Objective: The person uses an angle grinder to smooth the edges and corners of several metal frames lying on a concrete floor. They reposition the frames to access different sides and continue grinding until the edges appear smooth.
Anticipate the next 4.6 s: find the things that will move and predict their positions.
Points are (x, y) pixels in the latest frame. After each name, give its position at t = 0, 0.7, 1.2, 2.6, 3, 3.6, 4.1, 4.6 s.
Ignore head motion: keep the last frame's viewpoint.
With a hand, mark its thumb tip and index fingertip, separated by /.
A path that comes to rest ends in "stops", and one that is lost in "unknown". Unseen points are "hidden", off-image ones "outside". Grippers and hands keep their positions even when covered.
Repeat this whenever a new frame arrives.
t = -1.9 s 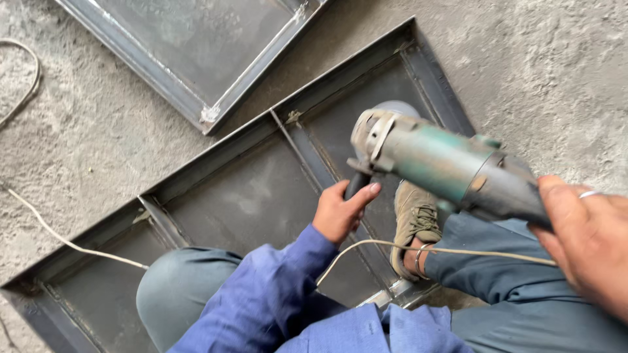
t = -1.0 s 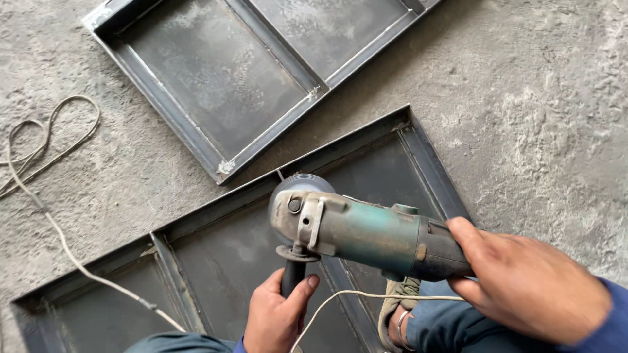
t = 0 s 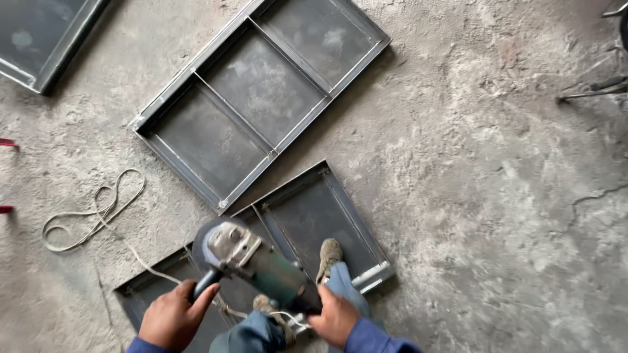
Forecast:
green angle grinder: (260, 267) (406, 239) (501, 124) (370, 55) (361, 56) (354, 64) (355, 60) (357, 53)
left hand: (214, 288)/(197, 293) (365, 273)/(340, 280) (409, 100)/(401, 112) (363, 82)/(359, 92) (360, 86)/(355, 92) (352, 90)/(347, 96) (355, 86)/(351, 94) (362, 76)/(357, 83)
right hand: (309, 314)/(315, 291) (467, 294)/(465, 262) (554, 180)/(548, 165) (408, 44)/(399, 32) (395, 44)/(391, 29) (383, 56)/(371, 38) (383, 51)/(372, 33) (387, 40)/(371, 22)

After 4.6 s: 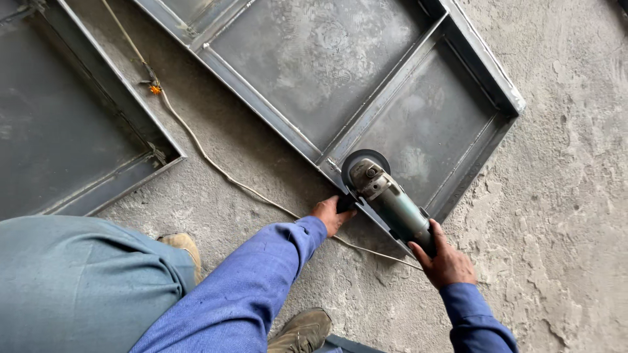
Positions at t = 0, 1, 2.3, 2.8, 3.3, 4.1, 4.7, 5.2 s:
green angle grinder: (390, 201) (381, 200) (379, 199) (378, 201) (379, 201) (377, 198) stops
left hand: (356, 211)/(345, 205) (347, 208)/(331, 204) (345, 205)/(331, 200) (342, 208)/(328, 204) stops
right hand: (412, 247)/(435, 218) (400, 246)/(423, 219) (397, 246)/(422, 220) (397, 248)/(422, 222) (396, 244)/(420, 219) stops

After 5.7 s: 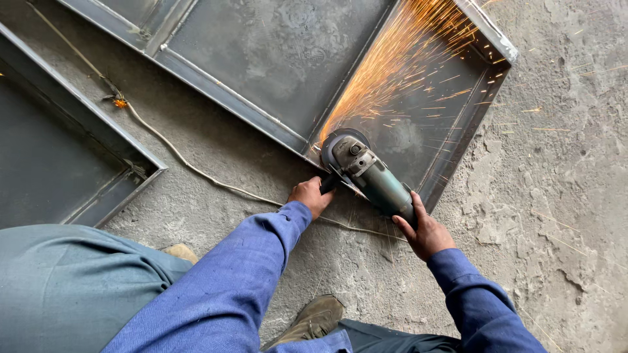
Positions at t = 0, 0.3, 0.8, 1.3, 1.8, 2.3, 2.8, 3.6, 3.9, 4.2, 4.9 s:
green angle grinder: (371, 176) (370, 177) (370, 178) (368, 176) (368, 176) (361, 175) (370, 178) (365, 181) (360, 178) stops
left hand: (335, 191)/(321, 187) (334, 192)/(320, 188) (333, 193)/(319, 190) (333, 190)/(319, 187) (331, 191)/(318, 188) (326, 191)/(315, 186) (331, 191)/(320, 186) (326, 192)/(317, 186) (324, 190)/(314, 184) (322, 189)/(312, 182) (321, 185)/(311, 180)
right hand: (396, 219)/(417, 189) (396, 219)/(416, 190) (393, 221)/(414, 191) (394, 218)/(414, 189) (392, 220)/(413, 188) (389, 219)/(408, 187) (392, 220)/(413, 189) (389, 222)/(410, 192) (384, 220)/(406, 189) (381, 220)/(403, 190) (379, 217)/(403, 187)

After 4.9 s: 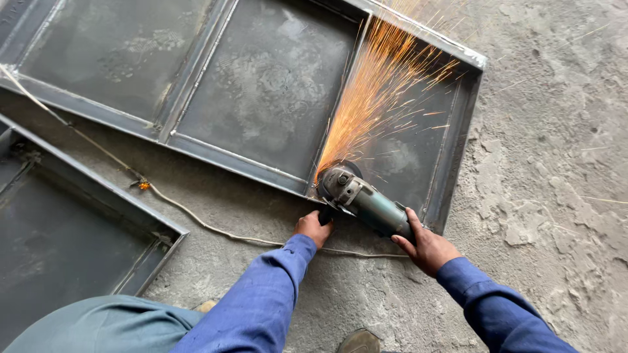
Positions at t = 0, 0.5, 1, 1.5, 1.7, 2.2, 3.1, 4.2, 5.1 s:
green angle grinder: (364, 201) (366, 202) (367, 200) (365, 200) (368, 200) (367, 199) (369, 204) (378, 200) (372, 201)
right hand: (394, 239)/(411, 205) (399, 240)/(412, 206) (401, 239)/(415, 205) (400, 239)/(415, 205) (402, 239)/(417, 204) (399, 237)/(416, 204) (402, 242)/(417, 207) (411, 238)/(426, 206) (401, 239)/(419, 206)

